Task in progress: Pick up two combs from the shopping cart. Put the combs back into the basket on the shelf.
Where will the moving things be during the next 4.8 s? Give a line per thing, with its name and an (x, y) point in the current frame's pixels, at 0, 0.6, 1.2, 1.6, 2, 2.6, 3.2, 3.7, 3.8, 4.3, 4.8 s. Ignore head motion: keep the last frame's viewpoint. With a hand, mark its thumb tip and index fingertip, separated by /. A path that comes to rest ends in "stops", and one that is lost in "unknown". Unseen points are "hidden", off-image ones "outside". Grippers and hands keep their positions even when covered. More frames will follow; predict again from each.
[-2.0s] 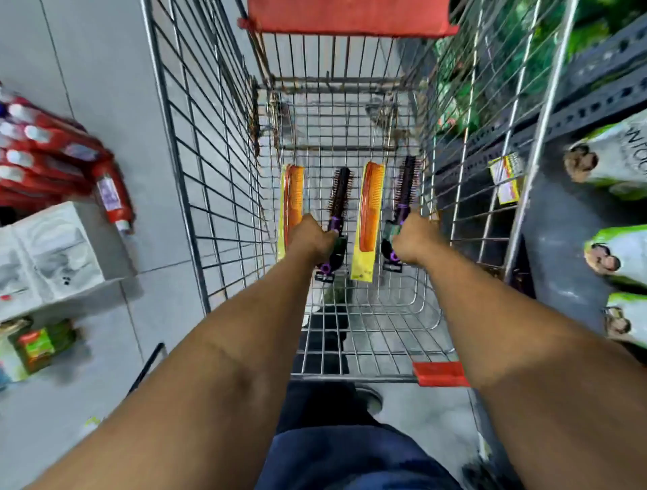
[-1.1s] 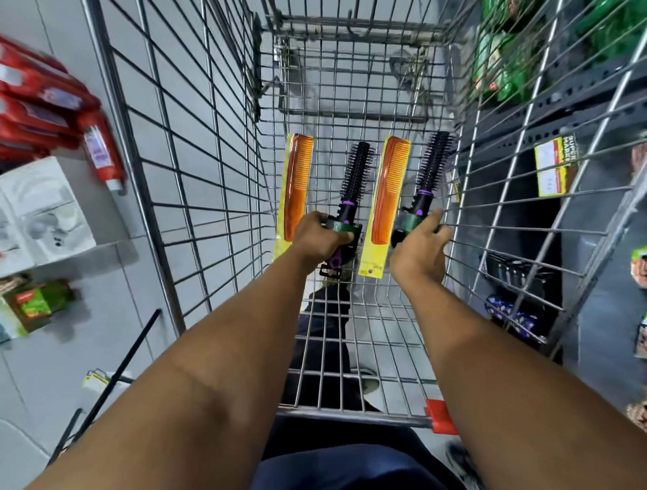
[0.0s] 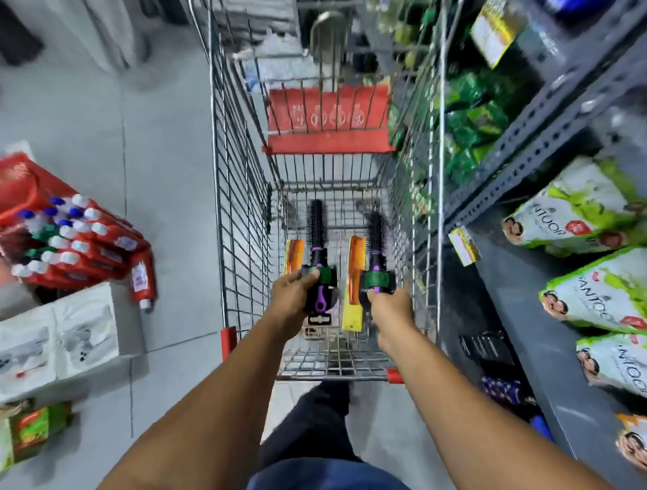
black and purple round hairbrush: (318, 260) (438, 308) outside hidden outside outside outside outside stops
black and purple round hairbrush: (376, 267) (625, 412) hidden hidden hidden outside hidden hidden hidden hidden hidden
left hand: (319, 274)/(325, 276) (417, 306)/(429, 324) outside unknown
right hand: (371, 295)/(378, 286) (506, 370)/(509, 365) outside unknown

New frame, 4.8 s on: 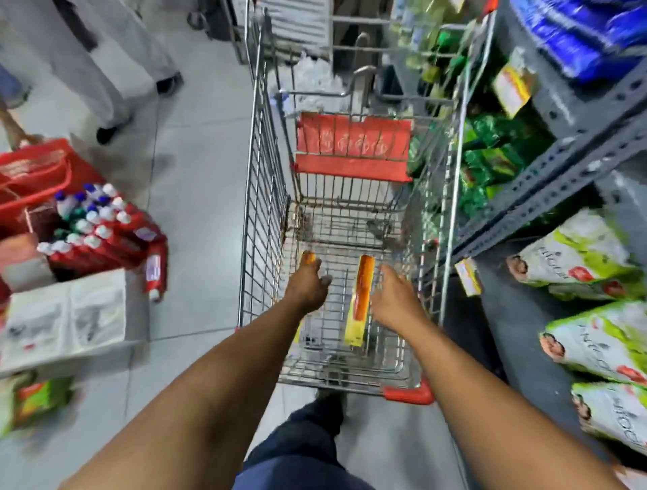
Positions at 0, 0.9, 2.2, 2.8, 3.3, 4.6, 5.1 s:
orange comb on yellow card: (303, 293) (302, 279) (354, 315) hidden hidden hidden hidden
orange comb on yellow card: (360, 300) (362, 295) (425, 314) outside hidden hidden hidden
left hand: (329, 275)/(317, 259) (298, 298)/(295, 291) (346, 321)/(351, 327) outside unknown
right hand: (379, 291)/(380, 271) (353, 311)/(376, 313) (417, 330)/(415, 339) outside unknown

